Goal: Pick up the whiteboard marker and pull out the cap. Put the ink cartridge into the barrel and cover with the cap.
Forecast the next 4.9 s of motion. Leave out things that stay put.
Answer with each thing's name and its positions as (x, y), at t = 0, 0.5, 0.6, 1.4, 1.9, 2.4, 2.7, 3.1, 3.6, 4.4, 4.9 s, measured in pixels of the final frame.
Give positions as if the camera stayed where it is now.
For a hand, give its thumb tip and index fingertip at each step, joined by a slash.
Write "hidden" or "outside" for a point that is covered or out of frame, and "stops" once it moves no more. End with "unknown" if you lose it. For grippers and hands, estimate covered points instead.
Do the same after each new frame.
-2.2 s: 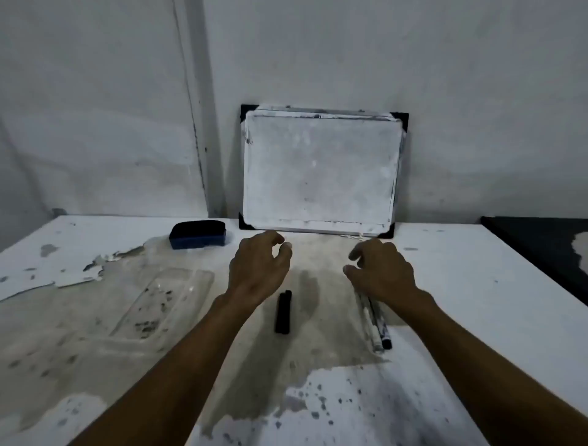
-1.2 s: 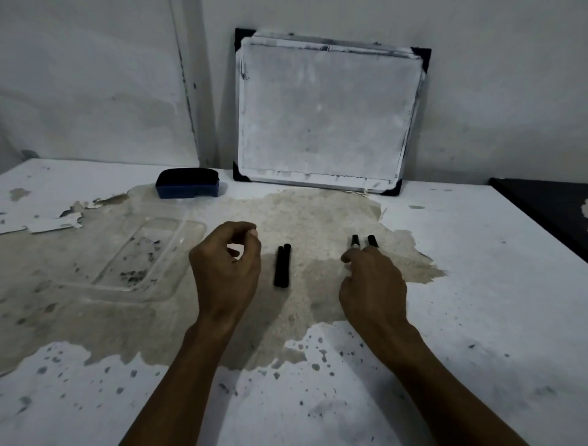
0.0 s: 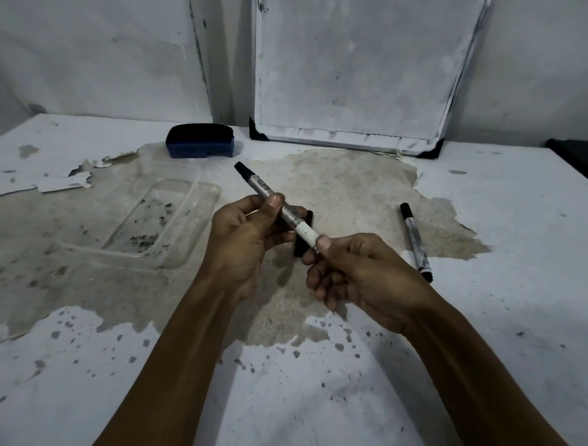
worn whiteboard marker with white end: (280, 207) (286, 217) (286, 222) (264, 221) (324, 251) (313, 233) (329, 250) (314, 239) (279, 223) outside outside
small white and black end plug: (325, 253) (322, 250) (327, 250) (379, 270) stops
black ink cartridge: hidden hidden hidden hidden hidden hidden (333, 267) (335, 260) (339, 246) (160, 195) (144, 212)
left hand: (278, 195)/(290, 203) (280, 201)/(290, 215) (280, 201)/(291, 216) (259, 199)/(268, 212) (312, 224)/(308, 224) (299, 215)/(293, 215) (306, 219)/(299, 222) (295, 215)/(293, 217) (275, 197)/(279, 206) outside outside
right hand: (317, 238)/(302, 264) (314, 245)/(314, 261) (313, 245)/(316, 256) (378, 270)/(387, 280) (358, 270)/(379, 248) (350, 266)/(366, 233) (346, 267)/(362, 235) (336, 270)/(351, 238) (336, 257)/(343, 245) (165, 210)/(172, 211) (133, 223)/(144, 203)

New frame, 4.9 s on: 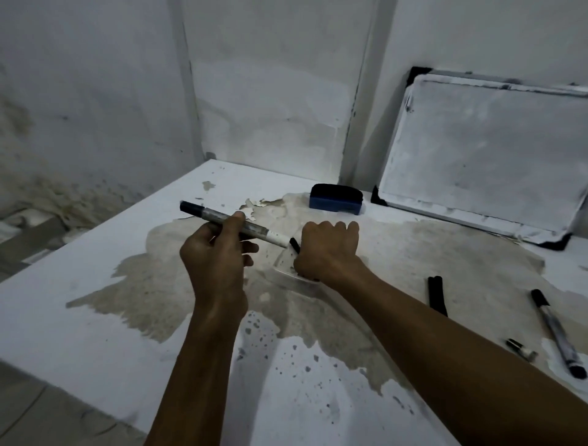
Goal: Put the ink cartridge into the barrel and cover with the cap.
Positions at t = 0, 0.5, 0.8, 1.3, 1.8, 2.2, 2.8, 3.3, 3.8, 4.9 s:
worn whiteboard marker with white end: (233, 223) (269, 223) (359, 236) (396, 254) (384, 252) (410, 252) (417, 253) (411, 255) (410, 260) (417, 270)
black ink cartridge: (440, 297) (440, 297) (440, 297) (440, 297) (452, 298) (509, 246) (507, 237) (493, 245) (499, 250) hidden
left hand: (236, 212)/(245, 222) (272, 212)/(282, 221) (362, 225)/(371, 237) (398, 245)/(408, 255) (385, 243)/(396, 250) (414, 247)/(419, 250) (419, 250)/(422, 250) (412, 251)/(421, 253) (414, 255)/(421, 258) (420, 265)/(425, 270)
right hand: (297, 256)/(306, 242) (347, 253)/(354, 252) (455, 293)/(451, 291) (437, 294)/(436, 268) (458, 296)/(461, 279) (524, 245)/(538, 224) (523, 237)/(541, 225) (505, 248)/(523, 231) (505, 251)/(534, 215) (520, 354)/(530, 349)

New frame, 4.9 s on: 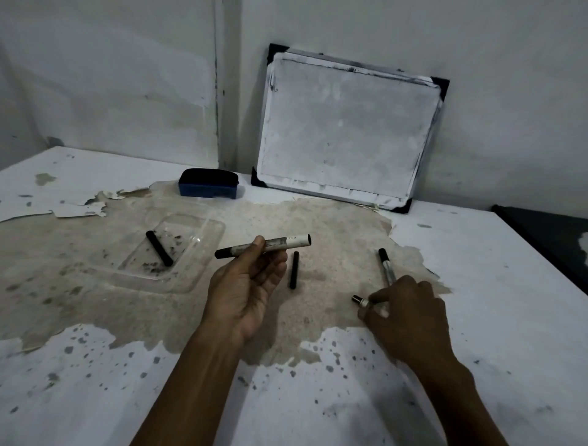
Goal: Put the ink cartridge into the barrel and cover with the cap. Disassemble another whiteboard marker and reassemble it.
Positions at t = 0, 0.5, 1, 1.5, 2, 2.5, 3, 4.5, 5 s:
worn whiteboard marker with white end: (264, 246) (272, 253) (279, 256) (286, 254) (302, 266) (353, 280) (389, 303) (382, 257) (382, 257)
whiteboard marker with black ends: (389, 273) (389, 273) (389, 273) (389, 273) (389, 273) (423, 286) (500, 269) (375, 337) (358, 280)
small white and black end plug: (363, 303) (331, 258) (332, 272) (332, 288) (320, 316) (350, 322) (386, 323) hidden hidden
short black end cap: hidden hidden hidden hidden hidden hidden (466, 301) hidden (261, 297)
left hand: (266, 241)/(272, 245) (276, 248)/(283, 252) (281, 249)/(290, 255) (293, 252)/(296, 252) (304, 257)/(310, 261) (363, 265)/(347, 277) (392, 283)/(385, 267) (315, 273)/(304, 314) (280, 301)/(272, 298)
right hand: (359, 307)/(369, 300) (328, 267)/(333, 251) (324, 278)/(324, 263) (322, 291)/(324, 286) (324, 319)/(327, 307) (398, 288)/(409, 299) (453, 274)/(443, 282) (316, 295)/(298, 324) (326, 281)/(326, 264)

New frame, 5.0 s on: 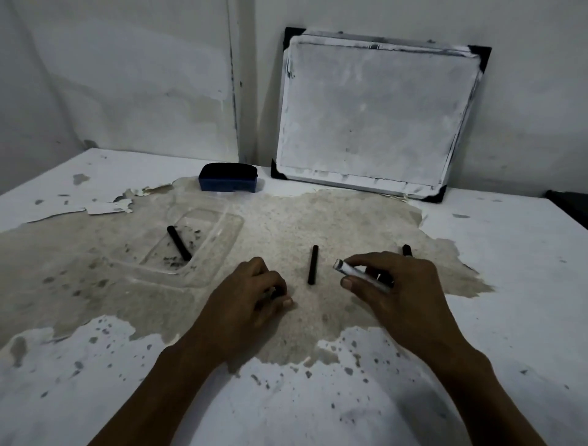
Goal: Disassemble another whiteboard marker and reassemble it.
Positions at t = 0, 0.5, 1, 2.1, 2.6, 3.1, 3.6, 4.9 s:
whiteboard marker with black ends: (369, 279) (388, 279) (393, 279) (393, 268) (382, 269) (368, 271) (307, 256) (391, 261)
black ink cartridge: hidden hidden hidden hidden (334, 294) (322, 279) (179, 228) (208, 232)
left hand: (295, 297)/(287, 294) (292, 288)/(290, 281) (300, 289)/(300, 282) (300, 288)/(305, 280) (304, 293)/(306, 283) (334, 290)/(329, 279) (182, 229)/(179, 239) (324, 258)/(305, 266)
right hand: (343, 278)/(343, 260) (374, 296)/(343, 284) (386, 299)/(349, 293) (378, 286)/(349, 276) (381, 286)/(343, 282) (353, 279)/(335, 264) (301, 262)/(286, 237) (373, 265)/(376, 235)

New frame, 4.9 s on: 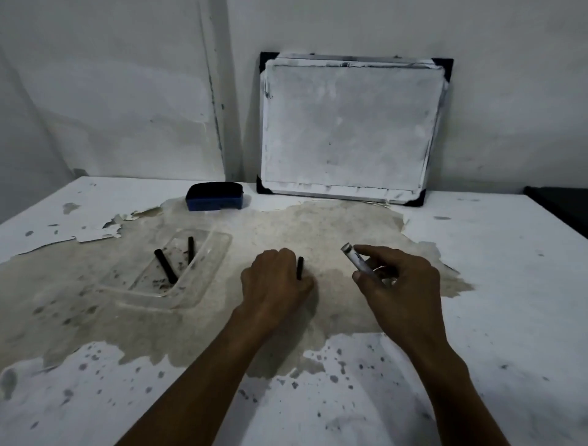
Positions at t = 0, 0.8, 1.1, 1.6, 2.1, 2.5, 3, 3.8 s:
whiteboard marker with black ends: (366, 268) (377, 266) (367, 269) (362, 262) (348, 284) (340, 290) (330, 294) (378, 259)
short black end cap: (266, 315) (266, 315) (266, 315) (267, 314) (268, 313) (286, 280) (293, 291) (369, 319)
black ink cartridge: (300, 270) (321, 250) (328, 243) hidden hidden hidden hidden hidden
left hand: (310, 268)/(291, 277) (318, 253)/(317, 245) (335, 250)/(337, 229) (340, 253)/(342, 231) (271, 315)/(278, 294) (290, 286)/(296, 274) (297, 287)/(305, 292) (375, 299)/(378, 298)
right hand: (354, 272)/(354, 243) (360, 269)/(356, 242) (349, 271)/(345, 244) (350, 264)/(354, 233) (336, 288)/(328, 264) (328, 293)/(315, 270) (323, 298)/(306, 278) (373, 256)/(386, 242)

